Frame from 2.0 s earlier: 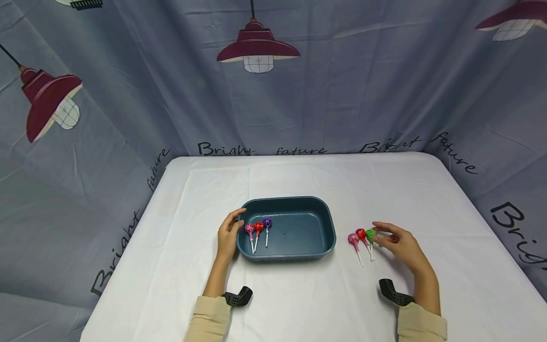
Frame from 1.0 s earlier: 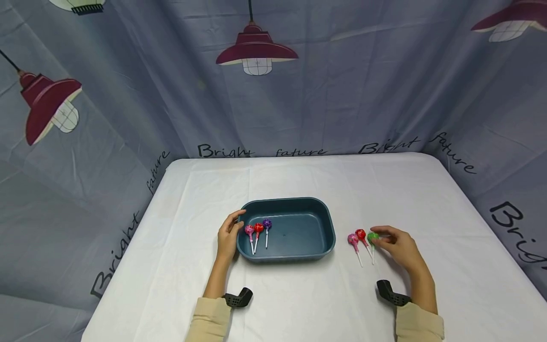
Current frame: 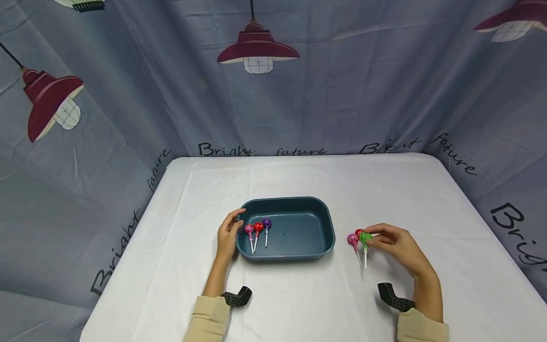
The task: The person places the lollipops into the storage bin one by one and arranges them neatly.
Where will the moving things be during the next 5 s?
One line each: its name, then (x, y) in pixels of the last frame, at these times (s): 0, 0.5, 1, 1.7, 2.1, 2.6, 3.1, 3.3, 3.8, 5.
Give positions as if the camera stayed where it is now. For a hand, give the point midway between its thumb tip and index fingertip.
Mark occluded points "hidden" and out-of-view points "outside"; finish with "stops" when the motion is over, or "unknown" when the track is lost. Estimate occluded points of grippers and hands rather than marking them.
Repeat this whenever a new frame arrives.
green lollipop: (366, 242) (349, 231) (325, 211) (287, 211) (279, 216) (277, 223) (273, 229) stops
right hand: (373, 237) (358, 227) (334, 208) (295, 207) (284, 210) (281, 219) (279, 225) (279, 225) (279, 227) (283, 225)

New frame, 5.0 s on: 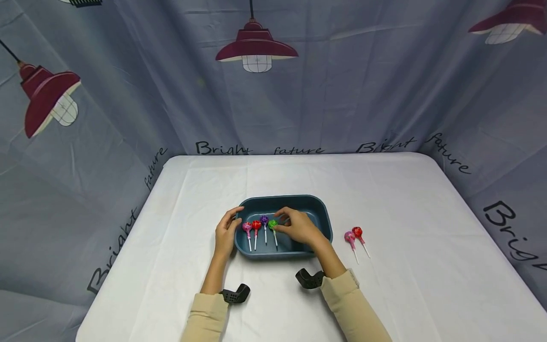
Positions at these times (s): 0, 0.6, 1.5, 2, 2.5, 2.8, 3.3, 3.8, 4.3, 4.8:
red lollipop: (359, 236) (359, 236) (359, 236) (358, 234) (359, 234) (359, 234) (364, 238) (365, 234) (355, 224) (330, 218)
right hand: (281, 222) (306, 221) (362, 220) (363, 226) (363, 228) (363, 229) (367, 234) (369, 231) (360, 218) (335, 213)

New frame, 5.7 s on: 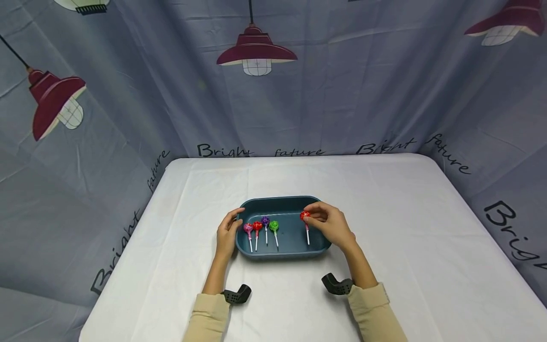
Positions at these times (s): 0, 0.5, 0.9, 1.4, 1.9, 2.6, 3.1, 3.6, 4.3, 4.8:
red lollipop: (305, 219) (292, 220) (287, 223) (286, 228) stops
right hand: (311, 215) (297, 214) (292, 218) (291, 222) (291, 223) (291, 222) (290, 221) (294, 216) (329, 204) (358, 213)

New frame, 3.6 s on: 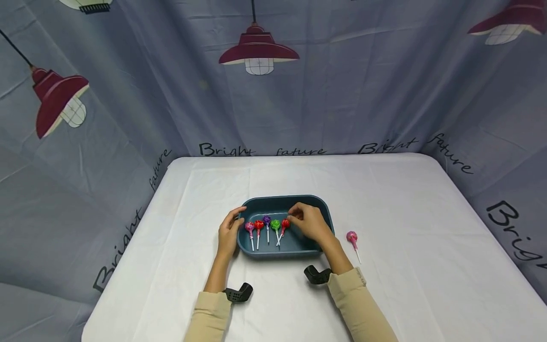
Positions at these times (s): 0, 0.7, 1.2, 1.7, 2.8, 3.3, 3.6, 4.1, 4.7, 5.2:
pink lollipop: (353, 240) (353, 240) (353, 240) (353, 240) (353, 242) (352, 248) (351, 250) (350, 238) (343, 215) (326, 207)
right hand: (296, 215) (331, 203) (360, 212) (361, 227) (356, 237) (356, 244) (355, 244) (355, 233) (349, 211) (332, 203)

